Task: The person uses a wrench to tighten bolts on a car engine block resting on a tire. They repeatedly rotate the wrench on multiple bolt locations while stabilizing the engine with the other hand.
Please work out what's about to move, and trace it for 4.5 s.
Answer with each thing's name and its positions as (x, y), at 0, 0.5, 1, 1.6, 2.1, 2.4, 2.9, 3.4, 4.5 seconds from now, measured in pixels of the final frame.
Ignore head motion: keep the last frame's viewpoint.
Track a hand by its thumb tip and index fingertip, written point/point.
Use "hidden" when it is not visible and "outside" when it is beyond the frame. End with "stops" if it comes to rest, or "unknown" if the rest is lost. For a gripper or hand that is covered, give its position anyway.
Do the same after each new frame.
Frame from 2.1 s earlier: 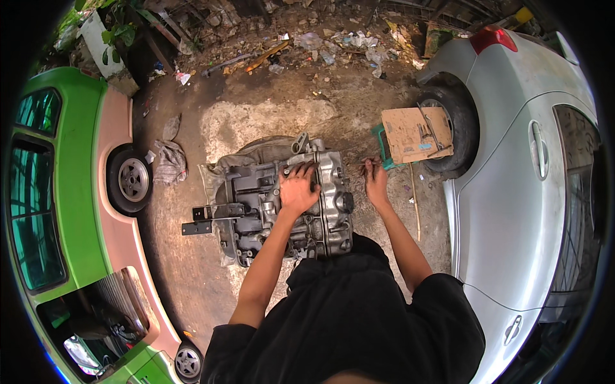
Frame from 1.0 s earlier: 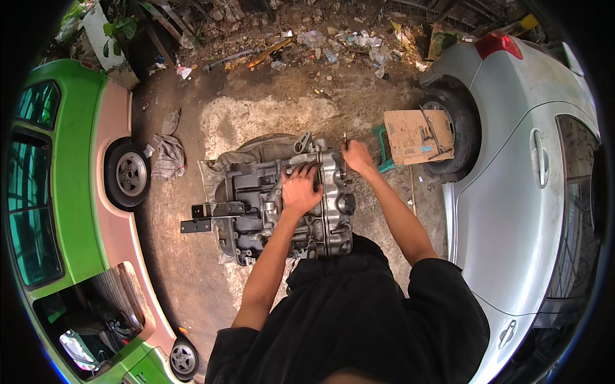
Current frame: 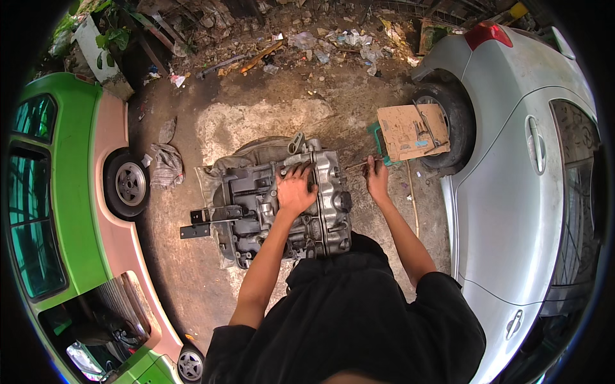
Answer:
small metal combination wrench: (365, 163) (349, 154) (337, 150) (340, 184) (363, 176) (354, 155) (345, 155) (342, 154) (360, 183)
right hand: (366, 156)/(364, 164) (348, 141)/(350, 156) (335, 146)/(342, 149) (340, 184)/(344, 177) (359, 175)/(359, 179) (355, 144)/(356, 158) (343, 143)/(346, 152) (337, 147)/(341, 155) (358, 187)/(359, 185)

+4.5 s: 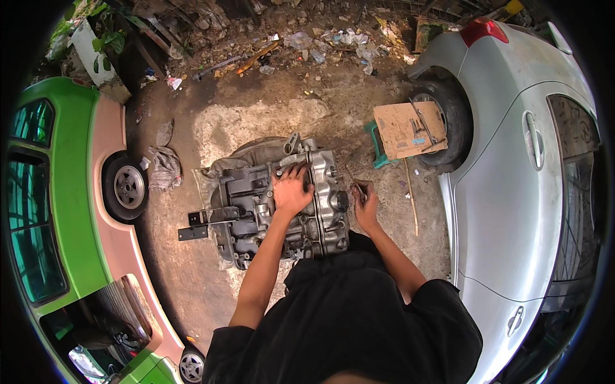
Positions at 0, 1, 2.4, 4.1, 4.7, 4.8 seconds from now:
small metal combination wrench: (357, 182) (338, 150) (350, 188) (347, 188) (363, 196) (362, 191)
left hand: (310, 185)/(306, 165) (310, 185)/(307, 164) (309, 185)/(306, 164) (311, 186)/(308, 170) (335, 224)/(327, 217) (338, 225)/(328, 217)
right hand: (355, 186)/(356, 184) (332, 143)/(340, 149) (350, 186)/(350, 184) (347, 194)/(347, 184) (358, 191)/(357, 190) (356, 187)/(355, 187)

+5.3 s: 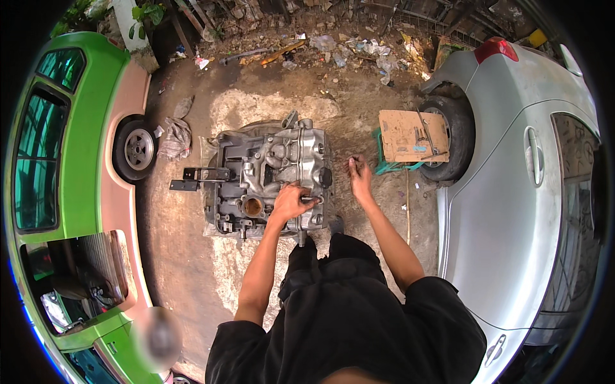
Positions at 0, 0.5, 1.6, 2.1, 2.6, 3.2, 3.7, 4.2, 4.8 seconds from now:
small metal combination wrench: (354, 161) (341, 141) (335, 140) (333, 141) (332, 143) (329, 150) (325, 156) (327, 159) (328, 163)
left hand: (317, 203)/(309, 194) (317, 205)/(309, 197) (318, 206)/(308, 197) (318, 207)/(309, 199) (316, 208)/(306, 201) (316, 206)/(300, 199) (311, 205)/(296, 198) (301, 198)/(296, 195) (314, 189)/(306, 186)
right hand: (351, 158)/(349, 161) (343, 125)/(341, 138) (334, 126)/(334, 136) (333, 130)/(332, 137) (330, 134)/(327, 138) (339, 133)/(343, 138) (321, 158)/(326, 166) stops

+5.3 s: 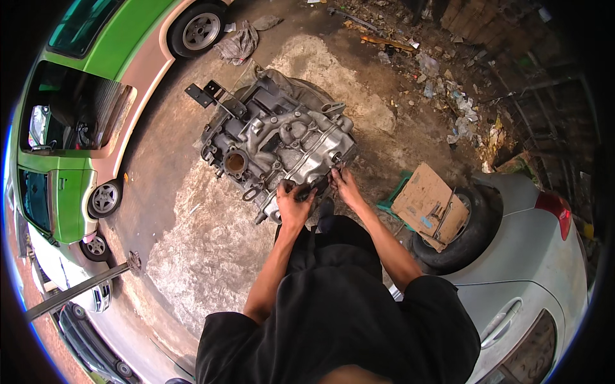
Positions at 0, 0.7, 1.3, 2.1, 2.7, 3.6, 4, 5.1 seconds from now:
small metal combination wrench: (338, 172) (361, 163) (361, 150) (357, 149) (336, 162) (357, 150) (357, 153) (350, 150)
right hand: (331, 168)/(331, 172) (358, 156)/(359, 154) (356, 148)/(364, 143) (355, 147)/(358, 144) (337, 175)/(332, 158) (356, 148)/(355, 150) (353, 149)/(354, 148) (335, 158)/(342, 157)

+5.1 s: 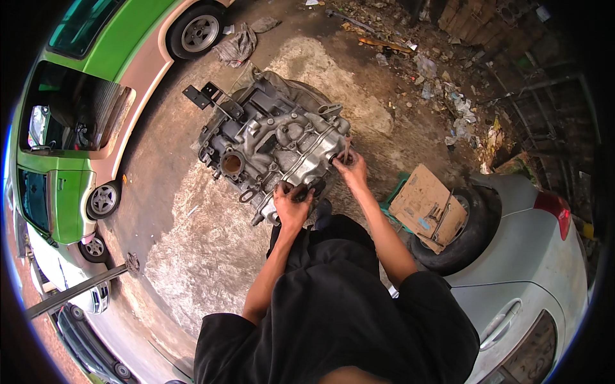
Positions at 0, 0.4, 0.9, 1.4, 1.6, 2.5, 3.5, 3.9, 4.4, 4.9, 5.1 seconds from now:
small metal combination wrench: (347, 152) (358, 157) (365, 154) (353, 152) (351, 154) (340, 154) (352, 154) stops
left hand: (313, 193)/(302, 186) (312, 193)/(302, 185) (312, 192)/(303, 185) (312, 192)/(303, 185) (312, 192)/(303, 185) (313, 193)/(304, 185) (289, 178)/(280, 175) (279, 175)/(282, 176) (274, 175)/(275, 176) (287, 180)/(287, 177) (298, 182)/(291, 173)
right hand: (332, 159)/(339, 159) (349, 161)/(345, 161) (361, 151)/(359, 152) (348, 149)/(349, 150) (348, 148)/(346, 154) (338, 162)/(339, 154) (349, 151)/(346, 151) stops

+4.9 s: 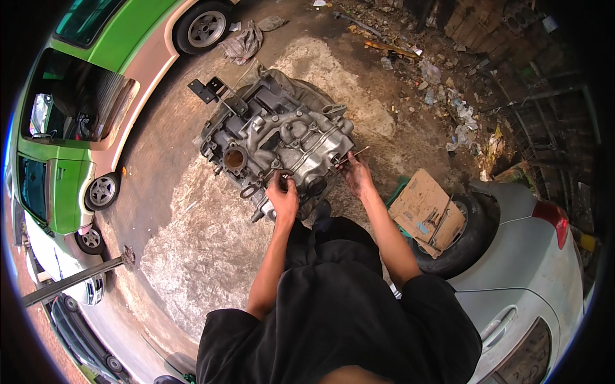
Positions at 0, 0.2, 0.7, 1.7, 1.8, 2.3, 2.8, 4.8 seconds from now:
small metal combination wrench: (353, 156) (354, 155) (353, 155) (353, 154) (354, 155) (349, 162) (347, 161) (343, 165)
left hand: (289, 178)/(289, 174) (299, 181)/(293, 172) (315, 199)/(320, 171) (309, 197)/(326, 177) (309, 197)/(325, 178) (311, 199)/(324, 178) (312, 197)/(324, 178) (318, 198)/(324, 178)

